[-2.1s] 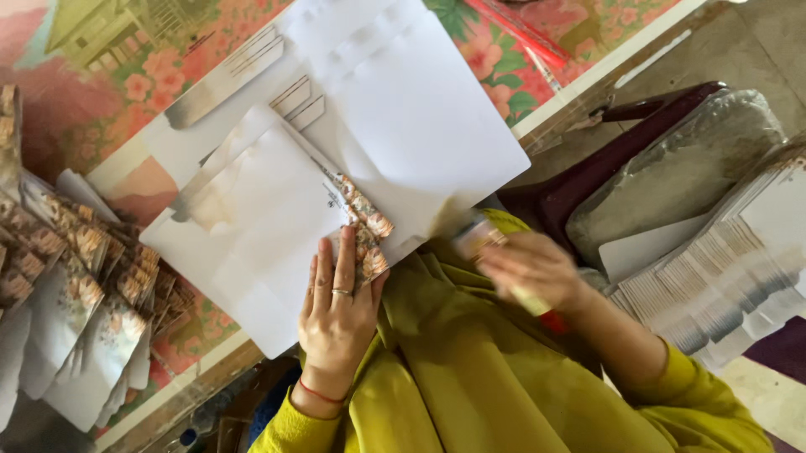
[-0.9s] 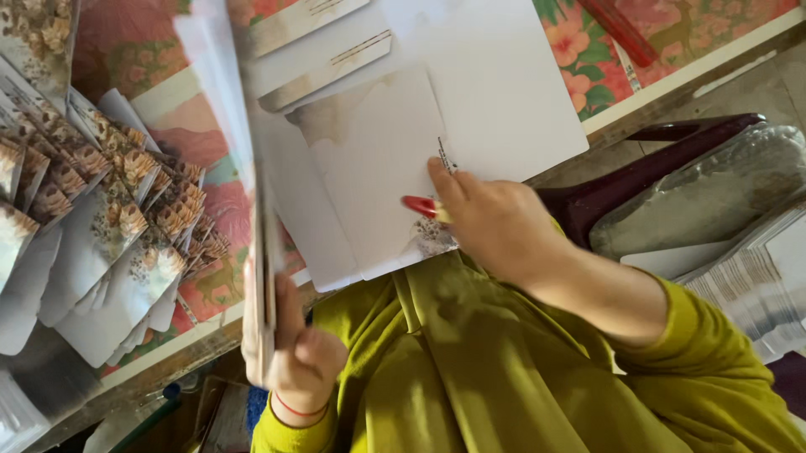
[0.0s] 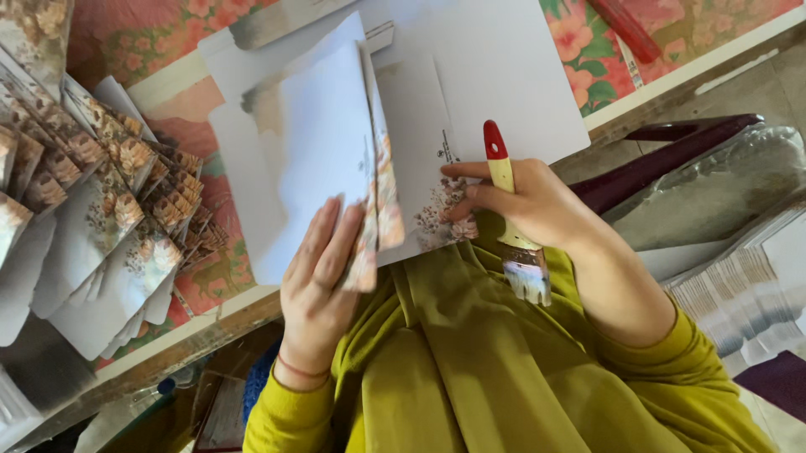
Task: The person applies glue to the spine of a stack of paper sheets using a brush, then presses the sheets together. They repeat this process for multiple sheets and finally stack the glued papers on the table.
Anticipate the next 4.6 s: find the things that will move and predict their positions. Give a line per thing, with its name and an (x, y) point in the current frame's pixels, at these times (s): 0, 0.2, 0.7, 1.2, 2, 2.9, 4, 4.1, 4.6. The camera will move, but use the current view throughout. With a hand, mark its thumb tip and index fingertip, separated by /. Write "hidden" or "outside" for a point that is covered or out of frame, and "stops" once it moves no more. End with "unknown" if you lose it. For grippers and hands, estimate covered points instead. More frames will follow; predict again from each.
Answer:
paintbrush with yellow and red handle: (511, 211) (512, 207) (509, 222) (514, 218) (496, 68) (568, 249) (686, 241) (717, 248) (508, 208)
small bunch of folded floral envelopes: (309, 157) (165, 207) (52, 197) stops
small bunch of folded floral envelopes: (422, 157) (382, 172) (380, 171) (386, 163) (379, 157) (325, 162) (320, 174) (321, 173) (343, 184)
left hand: (363, 262)/(373, 252) (230, 331)/(191, 311) (388, 222)/(338, 162) (377, 209)/(369, 184) (367, 212)/(384, 184) (443, 240)/(414, 212) (405, 235)/(398, 244) (346, 243)/(364, 267) (434, 245)/(428, 238)
right hand: (473, 198)/(443, 178) (467, 196)/(442, 189) (474, 221)/(455, 192) (483, 213)/(468, 193) (446, 31)/(424, 49) (549, 283)/(555, 280) (680, 247)/(681, 240) (748, 223)/(726, 220) (479, 192)/(472, 159)

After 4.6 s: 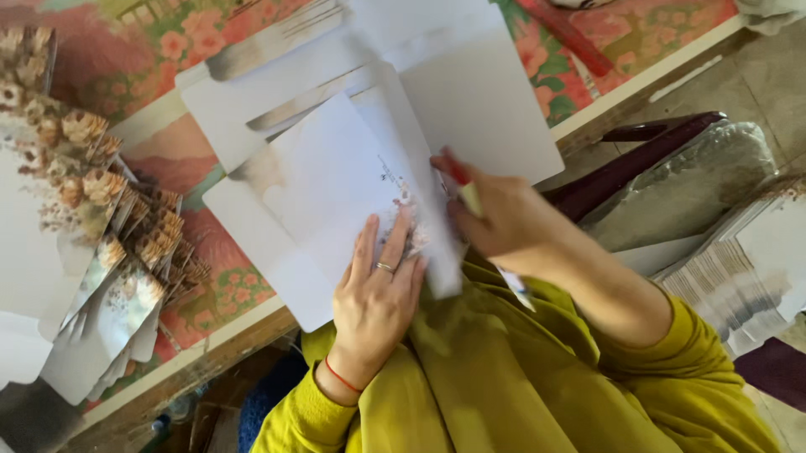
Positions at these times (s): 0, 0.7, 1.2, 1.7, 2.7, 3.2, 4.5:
paintbrush with yellow and red handle: (482, 224) (604, 201) (522, 265) (513, 261) (452, 214) (667, 190) (619, 234)
small bunch of folded floral envelopes: (321, 211) (348, 211) (306, 214) (313, 215) (284, 198) (289, 157) (308, 191)
left hand: (415, 265)/(408, 257) (393, 294)/(419, 284) (425, 255)/(401, 239) (431, 256)/(408, 237) (327, 309)/(321, 285) (360, 262)/(358, 239) (423, 262)/(403, 248)
right hand: (453, 210)/(446, 179) (590, 180)/(553, 158) (519, 282)/(520, 284) (510, 286)/(509, 279) (448, 227)/(440, 166) (699, 147)/(654, 133) (604, 242)/(603, 232)

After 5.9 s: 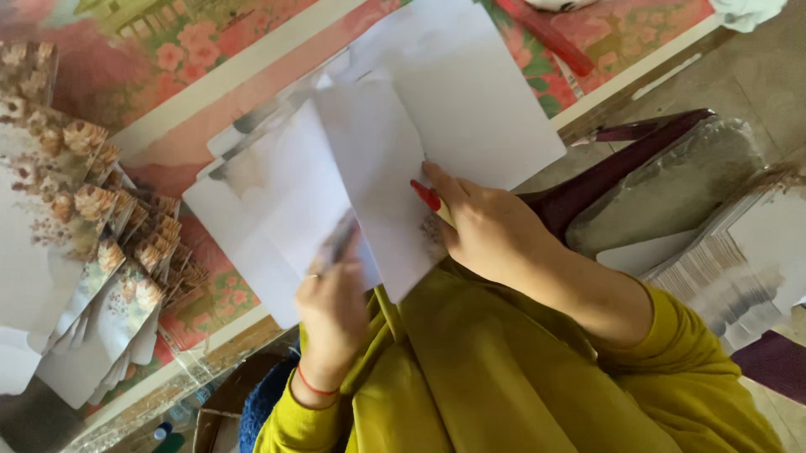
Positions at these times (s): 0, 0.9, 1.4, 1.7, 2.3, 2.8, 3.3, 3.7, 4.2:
paintbrush with yellow and red handle: (443, 211) (614, 205) (522, 250) (546, 257) (651, 234) (433, 194) (559, 206) (608, 227) (582, 243)
small bunch of folded floral envelopes: (283, 208) (301, 191) (304, 196) (308, 195) (306, 188) (287, 213) (338, 210) (285, 201) (299, 201)
left hand: (352, 270)/(358, 261) (359, 304)/(356, 282) (420, 255)/(392, 247) (419, 252)/(394, 245) (388, 260)/(387, 237) (347, 272)/(360, 294) (380, 297)/(399, 284) (406, 256)/(378, 255) (414, 261)/(389, 250)
right hand: (440, 218)/(426, 178) (596, 174)/(563, 159) (518, 271)/(516, 270) (521, 293)/(521, 289) (645, 215)/(622, 214) (437, 208)/(415, 156) (537, 192)/(505, 163) (592, 251)/(597, 243) (570, 267)/(569, 255)

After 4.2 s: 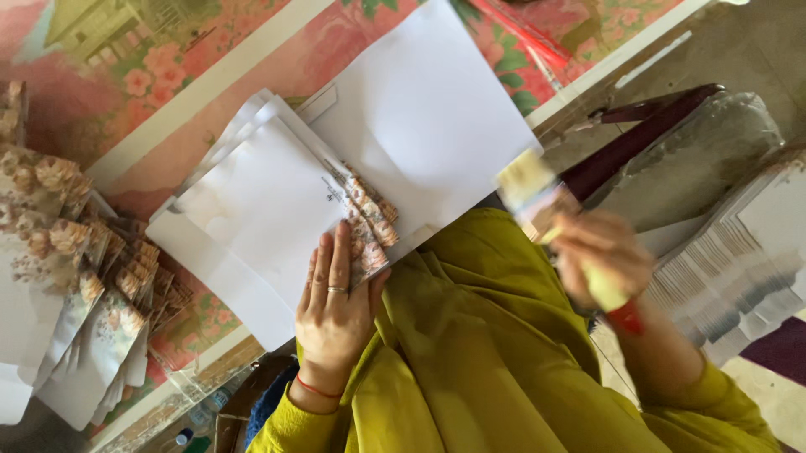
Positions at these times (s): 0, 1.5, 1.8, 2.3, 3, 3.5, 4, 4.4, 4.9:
paintbrush with yellow and red handle: (569, 239) (465, 216) (664, 196) (525, 243) (586, 232) (503, 201) (468, 212) outside outside
small bunch of folded floral envelopes: (267, 220) (305, 215) (233, 198) (273, 206) (276, 204) (297, 206) (303, 196) (298, 176) (287, 173)
left hand: (389, 272)/(364, 261) (380, 308)/(379, 291) (342, 292)/(334, 275) (391, 263)/(364, 251) (390, 270)/(369, 248) (400, 279)/(388, 253) (383, 309)/(366, 310) (366, 257)/(385, 235) (382, 255)/(383, 251)
right hand: (558, 264)/(557, 251) (420, 218)/(400, 174) (634, 163)/(694, 156) (519, 263)/(512, 254) (575, 232)/(570, 228) (459, 204)/(473, 217) (426, 211)/(419, 179) outside (346, 218)/(312, 205)

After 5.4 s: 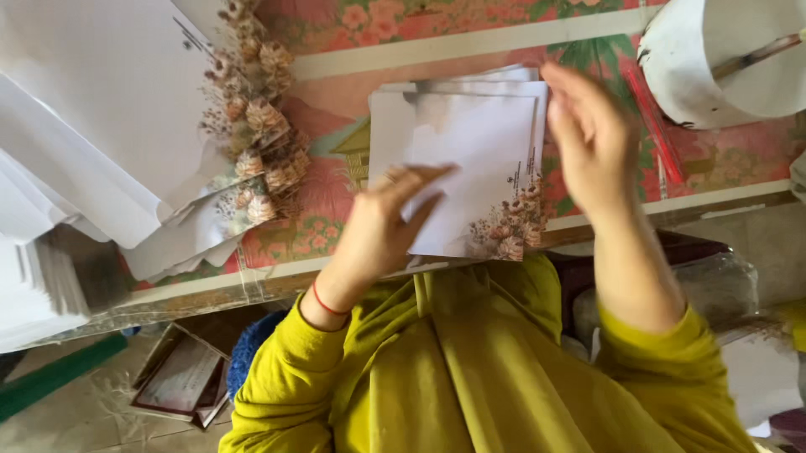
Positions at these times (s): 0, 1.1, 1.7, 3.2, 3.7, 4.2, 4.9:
small bunch of folded floral envelopes: (460, 170) (440, 159) (137, 66) hidden hidden hidden hidden
large stack of folded floral envelopes: (145, 145) (145, 145) (142, 115) (421, 173) (437, 192) (414, 197) (513, 146)
left hand: (452, 216)/(461, 181) (398, 208)/(397, 189) (120, 193)/(37, 158) (313, 206)/(296, 153) (328, 228)/(312, 169) (258, 233)/(302, 181) (403, 246)/(372, 156)
right hand: (543, 112)/(539, 80) (469, 164)/(490, 130) (179, 18)/outside (497, 157)/(490, 151) (504, 218)/(511, 173) (496, 244)/(504, 209) (568, 185)/(572, 160)

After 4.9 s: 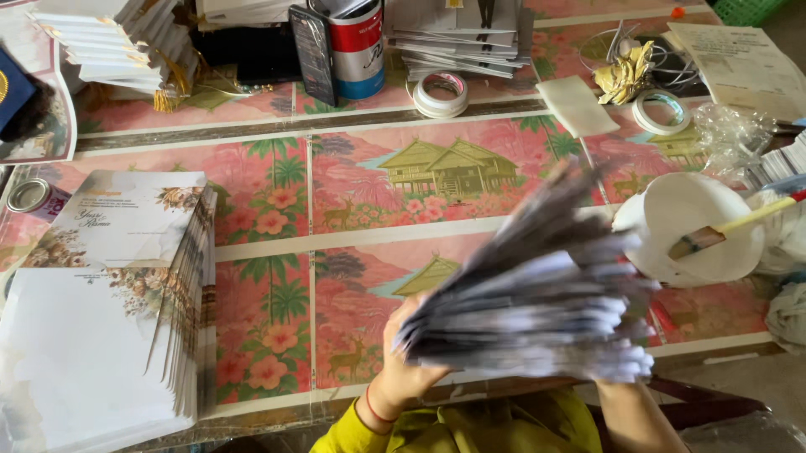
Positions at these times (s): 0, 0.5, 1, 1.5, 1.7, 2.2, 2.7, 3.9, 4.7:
large stack of folded floral envelopes: (529, 296) (542, 291) (574, 270) (572, 301) (570, 303) (561, 306) (539, 309) (554, 284) (580, 276)
left hand: (460, 361)/(436, 297) (475, 342)/(448, 304) (495, 362)/(470, 310) (499, 358)/(468, 295) (495, 362)/(464, 290) (494, 356)/(451, 287) (480, 367)/(432, 304) (508, 352)/(468, 300) (513, 355)/(475, 290)
right hand: (580, 331)/(580, 310) (659, 284)/(669, 246) (506, 364)/(504, 283) (533, 307)/(517, 251) (522, 346)/(492, 278) (603, 163)/(534, 170) (631, 289)/(637, 249) (711, 306)/(721, 283) (533, 366)/(484, 267)

